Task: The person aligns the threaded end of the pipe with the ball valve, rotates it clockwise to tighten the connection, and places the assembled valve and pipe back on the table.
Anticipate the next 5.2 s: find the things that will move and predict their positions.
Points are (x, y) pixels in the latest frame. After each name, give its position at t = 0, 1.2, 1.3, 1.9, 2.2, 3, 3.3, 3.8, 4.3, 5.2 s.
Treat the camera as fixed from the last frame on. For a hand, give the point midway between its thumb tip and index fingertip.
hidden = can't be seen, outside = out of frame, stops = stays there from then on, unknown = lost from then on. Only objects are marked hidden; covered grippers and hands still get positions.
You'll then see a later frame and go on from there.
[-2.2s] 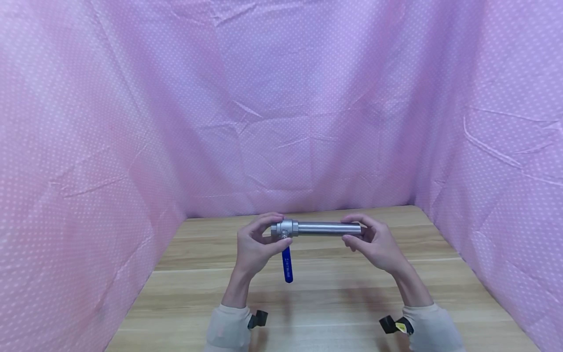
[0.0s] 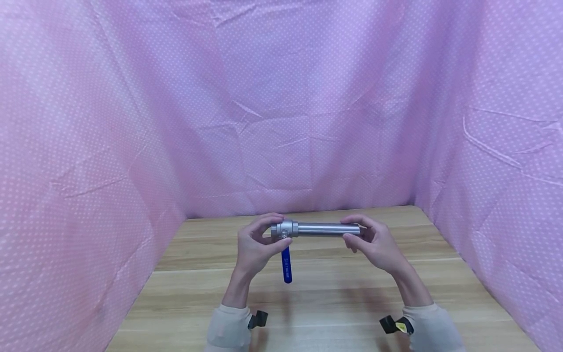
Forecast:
ball valve with blue handle: (285, 234) (285, 233) (285, 233) (284, 233) (283, 233) (283, 232) (284, 232) (283, 233) (283, 233) (290, 246)
left hand: (284, 233) (284, 233) (284, 233) (283, 232) (283, 232) (283, 231) (283, 231) (283, 233) (283, 233) (291, 246)
right hand: (343, 232) (343, 232) (343, 232) (342, 234) (342, 233) (341, 232) (340, 232) (340, 232) (338, 232) (337, 242)

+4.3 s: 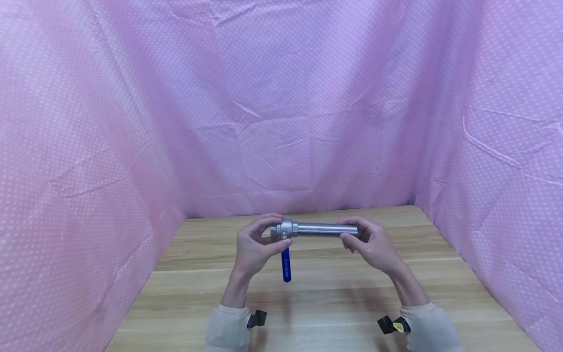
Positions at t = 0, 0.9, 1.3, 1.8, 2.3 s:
ball valve with blue handle: (284, 234) (291, 247) (292, 255) (295, 262) (295, 265)
threaded steel pipe: (327, 230) (327, 240) (327, 249) (328, 257) (327, 261)
left hand: (284, 234) (291, 247) (294, 255) (297, 264) (296, 267)
right hand: (340, 232) (338, 243) (336, 252) (338, 261) (338, 266)

